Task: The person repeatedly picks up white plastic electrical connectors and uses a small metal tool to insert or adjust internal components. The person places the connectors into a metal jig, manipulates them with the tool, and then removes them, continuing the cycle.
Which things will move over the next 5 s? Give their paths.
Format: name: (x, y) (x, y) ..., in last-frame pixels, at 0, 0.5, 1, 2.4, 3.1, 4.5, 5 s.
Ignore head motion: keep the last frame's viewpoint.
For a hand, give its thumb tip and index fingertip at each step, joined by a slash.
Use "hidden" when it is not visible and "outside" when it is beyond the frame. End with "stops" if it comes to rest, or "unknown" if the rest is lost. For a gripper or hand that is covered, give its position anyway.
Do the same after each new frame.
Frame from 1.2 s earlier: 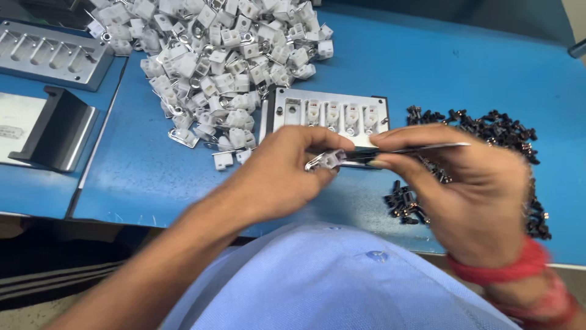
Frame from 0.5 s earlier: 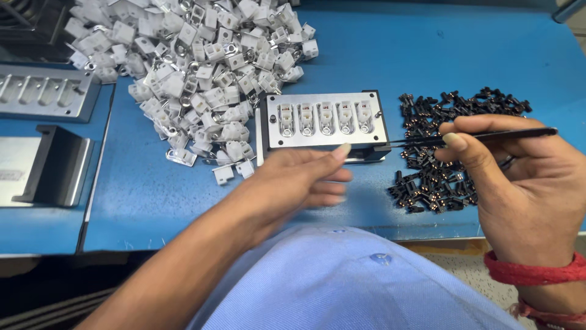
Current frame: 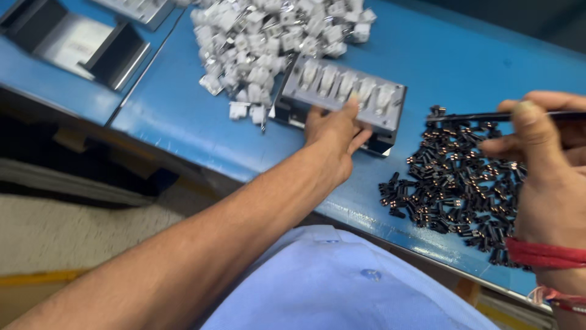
black tweezers: (508, 117) (503, 170) (406, 148) (413, 172) (367, 162) (410, 131) (416, 121)
five-slot metal jig plate: (344, 94) (72, 31) (91, 31) stops
five-slot metal jig plate: (137, 8) (137, 8) (137, 8) (357, 97) (328, 88) stops
white plastic connector: (309, 73) (174, 38) (68, 10) hidden hidden hidden hidden
white plastic connector: hidden hidden hidden hidden hidden (318, 144) (302, 78)
left hand: (354, 101)/(340, 98) (43, 27)/(73, 45) (146, 14)/outside (344, 128)/(382, 76) (270, 132)/(268, 117) (332, 156)/(339, 137) (314, 93)/(314, 69)
right hand: (532, 114)/(536, 110) (573, 164)/(558, 158) (428, 117)/(432, 117) (381, 178)/(392, 170) (343, 161)/(350, 166) (389, 127)/(386, 107) (395, 126)/(402, 112)

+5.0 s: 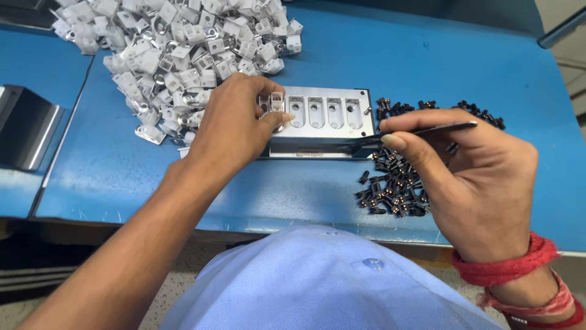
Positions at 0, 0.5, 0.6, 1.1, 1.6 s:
black tweezers: (412, 133) (401, 165) (390, 183) (402, 137) (366, 154)
white plastic connector: hidden hidden hidden (245, 64) (313, 161)
left hand: (288, 117)/(279, 91) (245, 70)/(220, 54) (246, 73)/(218, 56) (262, 75)/(251, 58) (326, 172)/(327, 149)
right hand: (393, 141)/(394, 126) (387, 171)/(378, 170) (360, 193)/(365, 183) (381, 151)/(369, 148) (349, 153)/(343, 150)

